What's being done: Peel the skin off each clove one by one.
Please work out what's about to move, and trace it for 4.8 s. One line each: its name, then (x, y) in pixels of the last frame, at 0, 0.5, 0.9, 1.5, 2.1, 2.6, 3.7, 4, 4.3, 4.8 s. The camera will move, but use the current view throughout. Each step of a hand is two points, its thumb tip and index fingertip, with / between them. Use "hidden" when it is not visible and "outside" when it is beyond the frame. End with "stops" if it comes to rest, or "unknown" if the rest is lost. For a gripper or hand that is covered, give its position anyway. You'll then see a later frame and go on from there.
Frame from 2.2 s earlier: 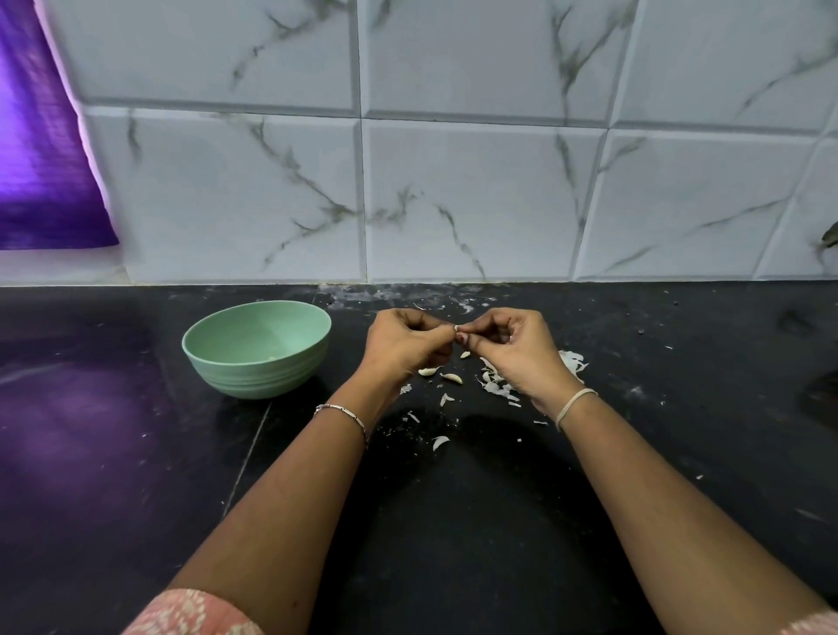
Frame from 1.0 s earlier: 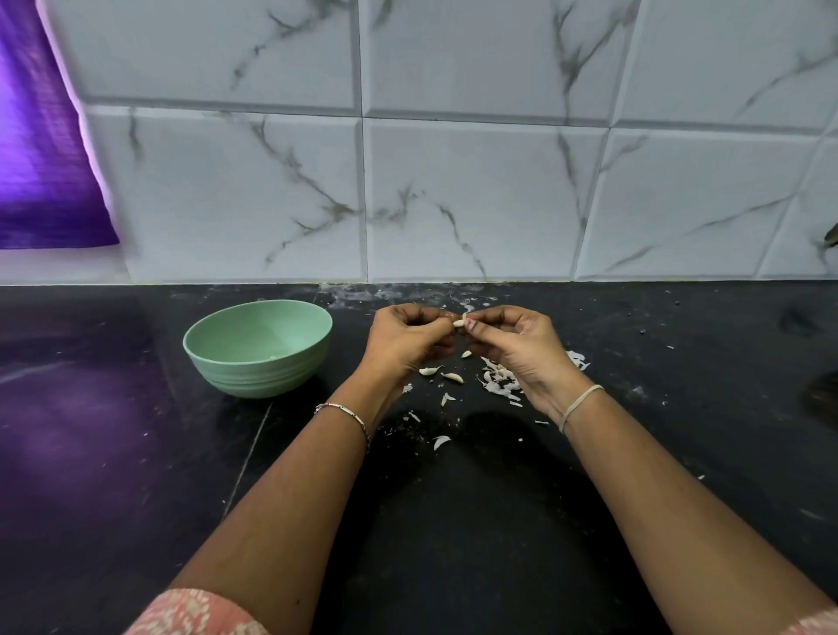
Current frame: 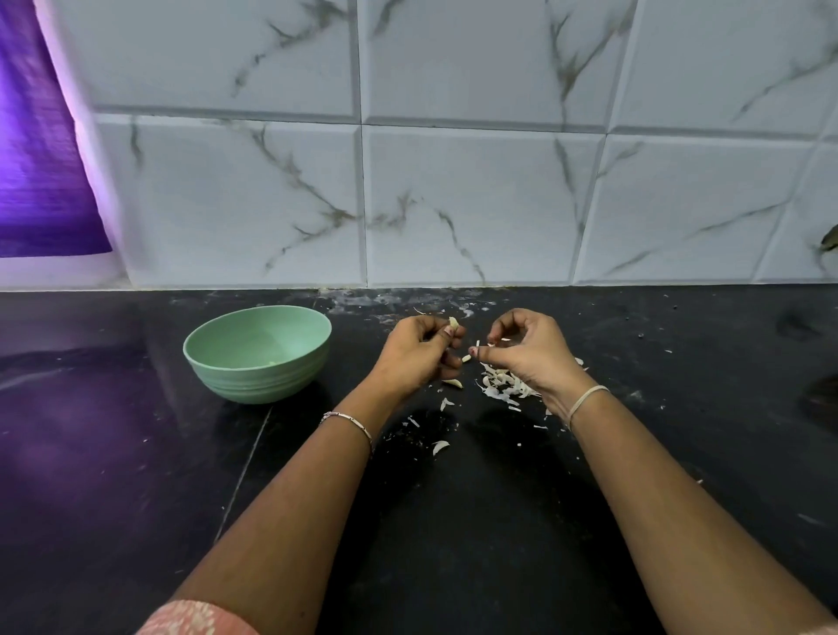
curved garlic clove: (427, 375) (427, 375) (427, 375) (427, 375) (427, 375) (427, 375) hidden hidden hidden (440, 335)
left hand: (450, 327)/(463, 334) (466, 333)/(467, 351) (463, 334)/(462, 350) (449, 322)/(442, 325) (303, 332)/(295, 329) (301, 314)/(300, 313) (414, 286)/(409, 321) (393, 258)/(400, 294) (389, 260)/(397, 295) (423, 341)/(437, 320)
right hand: (468, 350)/(489, 339) (465, 329)/(463, 327) (464, 330)/(464, 330) (466, 325)/(460, 311) (427, 367)/(426, 365) (428, 364)/(423, 363) (425, 383)/(432, 386) (423, 389)/(427, 392) (424, 374)/(428, 376) (448, 338)/(436, 332)

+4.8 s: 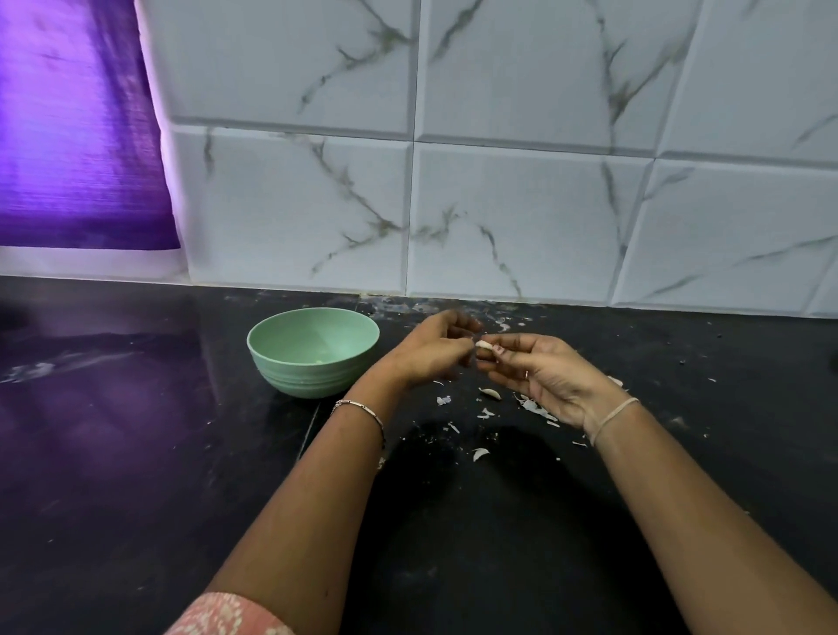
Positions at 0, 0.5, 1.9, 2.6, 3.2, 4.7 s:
curved garlic clove: (483, 346) (491, 333) (493, 348) (498, 333) stops
left hand: (467, 351)/(480, 331) (494, 349)/(492, 328) (490, 349)/(492, 342) (492, 336)/(499, 333) (501, 345)/(507, 336) (493, 340)/(495, 338)
right hand: (491, 350)/(479, 343) (492, 335)/(490, 344) (497, 342)/(492, 348) (529, 354)/(530, 358) (557, 365)/(549, 366) (505, 341)/(503, 344)

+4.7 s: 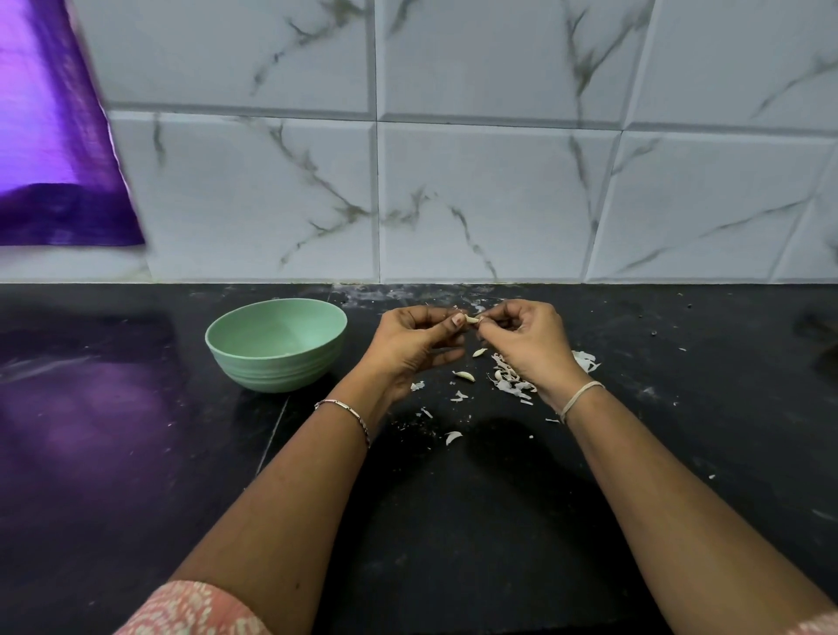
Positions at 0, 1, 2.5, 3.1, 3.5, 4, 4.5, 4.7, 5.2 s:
curved garlic clove: (471, 319) (489, 298) (475, 307) (478, 309) (474, 311) (478, 310) (464, 323) stops
left hand: (463, 321)/(465, 320) (456, 327)/(454, 331) (475, 320)/(470, 306) (473, 319)/(472, 305) (466, 314)/(473, 303) (470, 312)/(473, 306) (461, 318)/(466, 313) stops
right hand: (474, 321)/(473, 325) (484, 305)/(483, 311) (484, 311)/(484, 308) (489, 292)/(484, 305) (484, 305)/(484, 315) (486, 306)/(483, 309) (475, 323)/(477, 320) stops

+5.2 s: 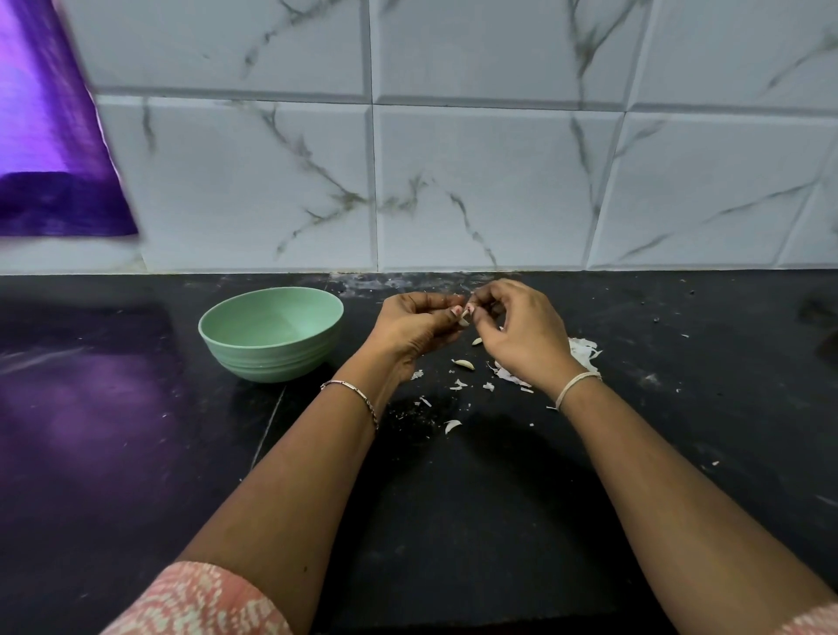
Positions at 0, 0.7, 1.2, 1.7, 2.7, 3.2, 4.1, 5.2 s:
left hand: (464, 313)/(464, 307) (461, 320)/(468, 297) (470, 324)/(475, 312) (466, 315)/(469, 306) (468, 326)/(471, 313) (469, 331)/(473, 317) (468, 319)/(471, 305) (465, 315)/(466, 312)
right hand: (472, 309)/(470, 308) (514, 320)/(510, 325) (478, 313)/(479, 318) (472, 325)/(479, 330) (473, 333)/(478, 334) (475, 334)/(477, 337) (478, 306)/(481, 309) (483, 316)/(476, 313)

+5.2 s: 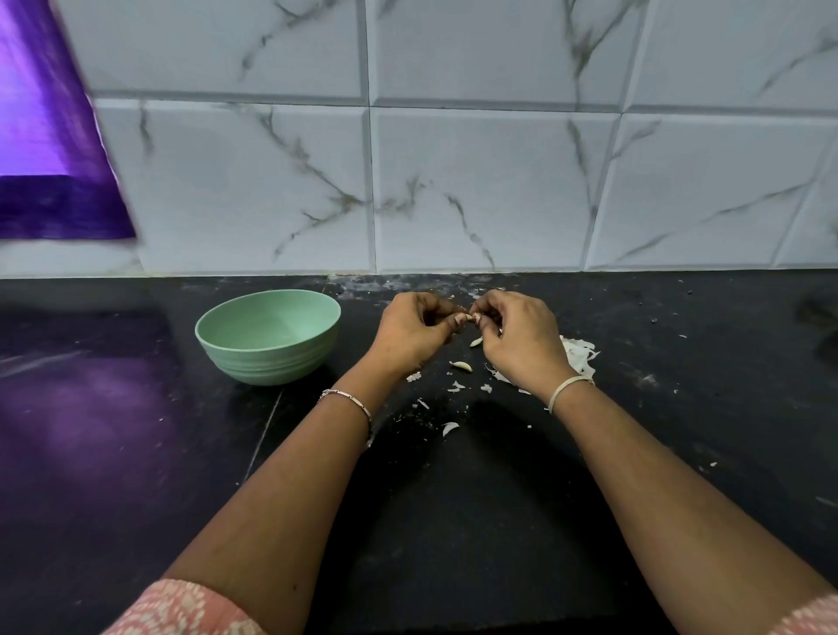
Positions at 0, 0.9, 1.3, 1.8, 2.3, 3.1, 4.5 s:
curved garlic clove: (469, 317) (464, 310) (468, 312) (474, 302) (474, 301) (473, 306) (464, 300)
left hand: (462, 317)/(463, 314) (452, 305)/(459, 311) (466, 311)/(464, 303) (471, 303)/(475, 295) (467, 302)/(470, 293) (465, 303)/(472, 293) (462, 311)/(463, 297)
right hand: (480, 317)/(473, 315) (470, 311)/(461, 299) (485, 312)/(476, 309) (485, 307)/(477, 303) (482, 308)/(473, 303) (467, 313)/(468, 313) (462, 304)/(468, 306)

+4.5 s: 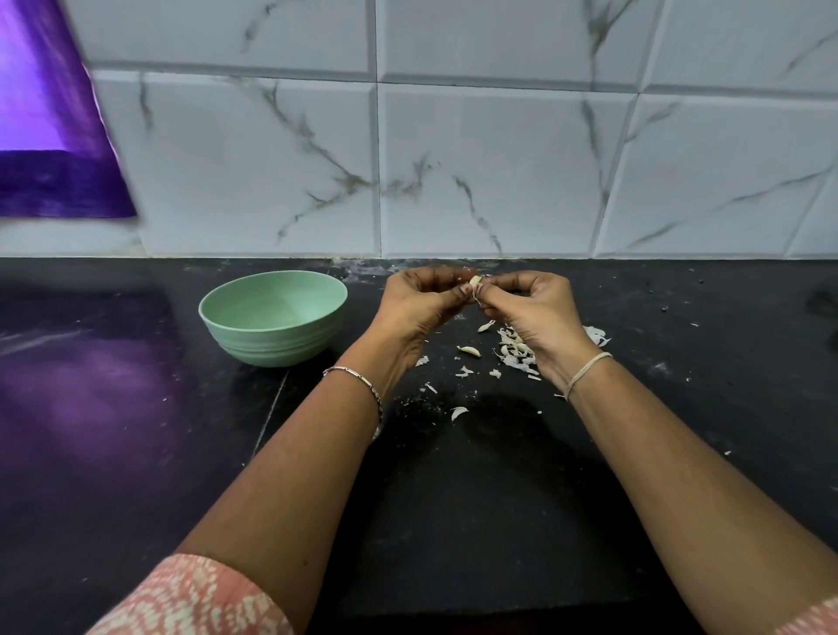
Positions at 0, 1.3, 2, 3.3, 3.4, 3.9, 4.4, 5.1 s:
curved garlic clove: (475, 283) (474, 281) (474, 282) (465, 284) (465, 281) (482, 268) (493, 266) (468, 287)
left hand: (473, 294)/(474, 280) (471, 289)/(474, 280) (472, 288)/(472, 289) (460, 286)/(461, 290) (461, 282)/(462, 288) (472, 280)/(469, 288) (474, 289)/(481, 299) (466, 281)/(462, 281)
right hand: (473, 287)/(479, 289) (475, 291)/(484, 280) (475, 290)/(487, 280) (470, 292)/(476, 280) (468, 290)/(478, 279) (478, 275)/(494, 269) (492, 282)/(499, 266) (475, 292)/(473, 286)

